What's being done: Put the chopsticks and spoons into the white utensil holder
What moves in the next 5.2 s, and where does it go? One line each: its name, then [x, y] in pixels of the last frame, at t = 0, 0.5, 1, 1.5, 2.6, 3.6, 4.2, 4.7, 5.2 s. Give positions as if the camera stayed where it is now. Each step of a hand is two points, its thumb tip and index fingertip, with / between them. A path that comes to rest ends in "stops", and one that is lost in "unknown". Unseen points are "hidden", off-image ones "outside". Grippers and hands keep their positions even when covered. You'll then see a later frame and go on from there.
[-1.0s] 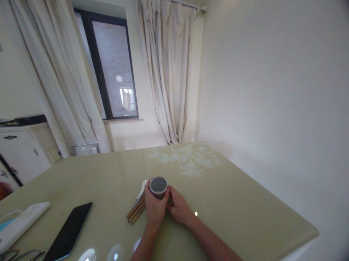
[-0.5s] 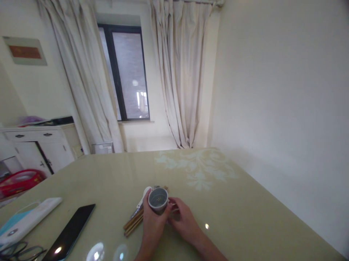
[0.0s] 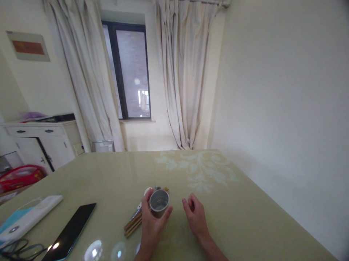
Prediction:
white utensil holder cup: [159, 203] [160, 203] [162, 204] [178, 217] [178, 227] stops
wooden chopstick: hidden hidden hidden hidden [164, 197] [187, 202] [182, 205] [177, 204] [177, 204]
wooden chopstick: hidden hidden hidden hidden hidden hidden hidden [170, 205] [213, 188]
left hand: [168, 205]/[150, 190] [169, 204]/[152, 190] [172, 205]/[160, 192] [157, 197]/[160, 197] [160, 203]/[162, 206] [171, 205]/[174, 206] [153, 206]/[155, 206] [167, 209]/[172, 206] [149, 206]/[156, 201]

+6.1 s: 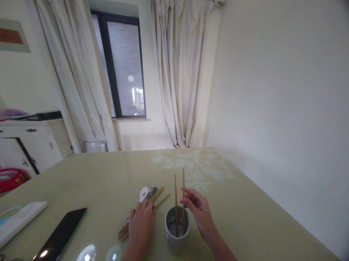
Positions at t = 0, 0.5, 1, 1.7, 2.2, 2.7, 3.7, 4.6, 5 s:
wooden chopstick: [184, 201] [181, 203] [180, 204] [176, 205] [176, 205] [176, 205] [176, 205] hidden hidden
wooden chopstick: [159, 204] [163, 203] [167, 202] [173, 200] [208, 184] [188, 200] [179, 204] hidden hidden
wooden chopstick: hidden hidden hidden hidden hidden [157, 205] [180, 196] [183, 201] [183, 201]
left hand: [150, 208]/[153, 208] [160, 206]/[164, 208] unknown
right hand: [183, 197]/[181, 190] [180, 198]/[180, 202] [179, 198]/[177, 201] [177, 197]/[176, 200] [216, 180]/[214, 181] [189, 191]/[187, 184] [191, 187]/[187, 187] [186, 193]/[183, 199] [189, 189]/[183, 197]

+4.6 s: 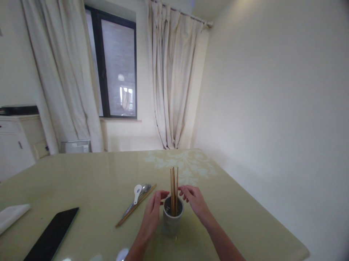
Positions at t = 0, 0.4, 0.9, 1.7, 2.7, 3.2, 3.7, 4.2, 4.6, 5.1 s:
wooden chopstick: hidden [150, 193] [159, 197] [189, 188] hidden hidden hidden hidden hidden hidden
wooden chopstick: hidden hidden [132, 213] [150, 199] [187, 188] [183, 192] [181, 186] hidden hidden hidden
left hand: [159, 192]/[165, 194] [139, 207]/[145, 200] [157, 199]/[160, 198] [143, 205]/[148, 201] [166, 207]/[170, 196] [170, 201]/[173, 198] [171, 203]/[173, 197] [143, 196]/[146, 194] [134, 201]/[137, 197] [139, 198]/[142, 197]
right hand: [179, 185]/[176, 191] [181, 182]/[174, 191] [174, 186]/[171, 194] [193, 177]/[190, 177] [193, 183]/[187, 186] [181, 186]/[183, 190] [174, 188]/[177, 196] [188, 183]/[177, 191] [184, 183]/[174, 194] [183, 183]/[174, 193]

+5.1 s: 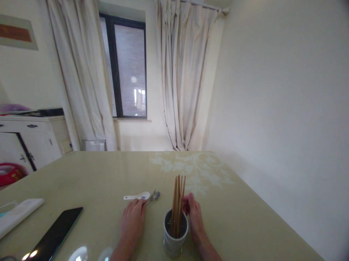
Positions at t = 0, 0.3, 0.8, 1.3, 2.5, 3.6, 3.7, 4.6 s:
white utensil holder cup: [176, 232] [176, 232] [176, 232] [176, 232] [176, 232] [176, 232] [176, 232] [177, 212]
white ceramic spoon: [139, 196] [139, 196] [139, 196] [139, 196] [139, 196] [185, 219] [191, 216] [218, 186]
large metal spoon: [154, 196] [158, 192] [196, 213] [185, 207] [225, 180] stops
small metal spoon: hidden hidden [157, 196] [159, 196] [212, 170] stops
left hand: [143, 204]/[146, 202] [151, 203]/[154, 197] [154, 207]/[157, 203] [146, 205]/[149, 208] [154, 203]/[160, 199] [169, 236]/[170, 224] [171, 237]/[162, 211] [179, 228]/[178, 207]
right hand: [190, 193]/[180, 203] [201, 198]/[188, 202] [204, 204]/[199, 202] [188, 200]/[189, 200] [193, 187]/[192, 196] [199, 217]/[196, 214] [205, 212]/[202, 209] [167, 218]/[186, 188]

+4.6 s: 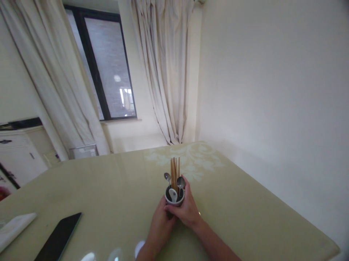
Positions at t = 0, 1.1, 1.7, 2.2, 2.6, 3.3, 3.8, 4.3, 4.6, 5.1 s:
white utensil holder cup: [175, 199] [208, 176] [208, 176] [208, 176] [208, 176] [207, 173] [177, 190] [166, 209] stops
bunch of wooden chopsticks: [174, 174] [174, 174] [174, 174] [174, 174] [174, 174] [174, 174] [174, 174] [159, 187] [159, 183] [128, 165]
left hand: [179, 212]/[176, 194] [174, 216]/[179, 209] [172, 214]/[177, 207] [172, 215]/[178, 210] [170, 215]/[176, 211] [165, 201]/[160, 215] [157, 189]/[157, 189] [159, 170]/[161, 170] [162, 168]/[164, 172] [117, 144]/[123, 148]
right hand: [166, 206]/[181, 177] [158, 215]/[157, 207] [156, 213]/[155, 210] [159, 212]/[154, 210] [157, 215]/[153, 211] [200, 174]/[211, 169] [173, 195]/[178, 180] [164, 224]/[164, 194] stops

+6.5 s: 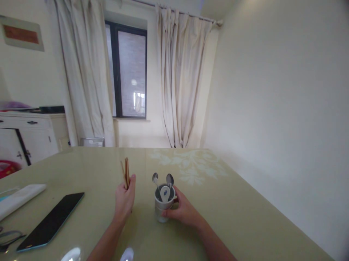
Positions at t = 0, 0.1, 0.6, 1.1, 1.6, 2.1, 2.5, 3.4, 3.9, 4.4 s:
bunch of wooden chopsticks: [127, 179] [134, 177] [141, 188] [142, 189] [146, 187] [144, 188] [145, 188] [146, 188] [140, 192] [145, 188]
left hand: [136, 174]/[131, 190] [140, 176]/[136, 191] [141, 193]/[136, 196] [145, 192]/[138, 190] [142, 194]/[142, 189] [140, 191]/[141, 192] [144, 195]/[143, 186] [143, 194]/[144, 187] [138, 196]/[130, 189] [143, 192]/[141, 191]

